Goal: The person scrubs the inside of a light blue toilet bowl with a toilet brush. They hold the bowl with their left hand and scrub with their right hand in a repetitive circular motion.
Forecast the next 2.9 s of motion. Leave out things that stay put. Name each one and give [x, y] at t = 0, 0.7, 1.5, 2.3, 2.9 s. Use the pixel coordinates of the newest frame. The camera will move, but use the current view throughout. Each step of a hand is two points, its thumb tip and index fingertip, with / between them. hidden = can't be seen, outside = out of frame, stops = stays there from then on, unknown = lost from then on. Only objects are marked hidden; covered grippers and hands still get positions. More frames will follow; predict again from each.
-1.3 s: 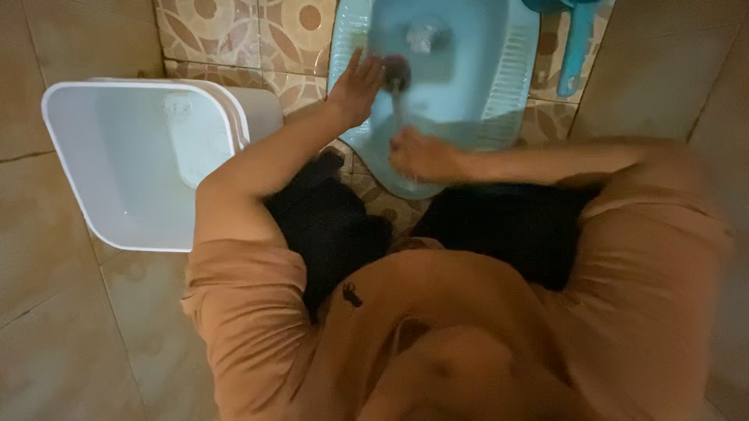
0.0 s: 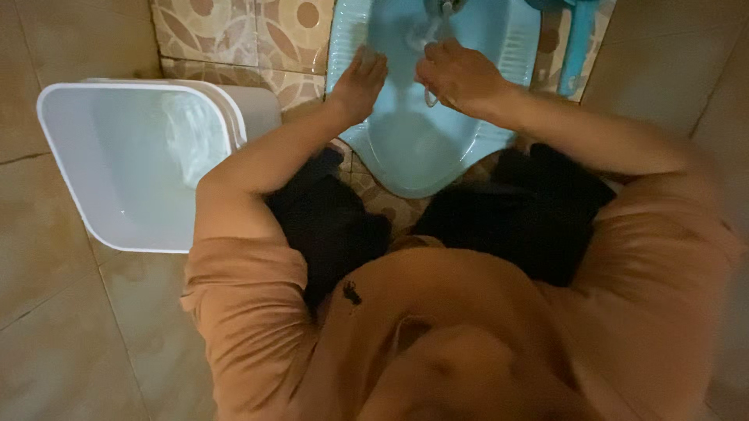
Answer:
toilet brush: [441, 37] [439, 49] [439, 45] [460, 81] [453, 68]
right hand: [426, 82]/[431, 73] [433, 91]/[439, 84] [437, 77]/[447, 68] [441, 139]/[443, 130] [444, 128]/[443, 123]

